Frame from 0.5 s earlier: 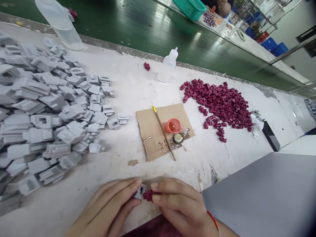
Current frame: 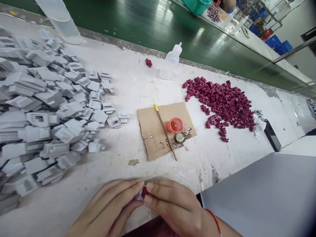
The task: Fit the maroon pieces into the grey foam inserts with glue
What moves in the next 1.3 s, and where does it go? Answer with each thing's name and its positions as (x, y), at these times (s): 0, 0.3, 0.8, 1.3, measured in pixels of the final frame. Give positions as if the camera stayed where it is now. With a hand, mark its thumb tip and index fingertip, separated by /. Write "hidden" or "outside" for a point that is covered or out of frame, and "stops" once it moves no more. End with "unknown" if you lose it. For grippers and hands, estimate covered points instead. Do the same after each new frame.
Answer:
grey foam insert: (139, 195) (137, 121) (135, 29) (140, 42)
small maroon piece: (145, 192) (146, 196) (143, 32) (146, 48)
right hand: (157, 210)/(143, 200) (155, 216)/(142, 203) (231, 133)/(227, 125) (227, 134)/(222, 132)

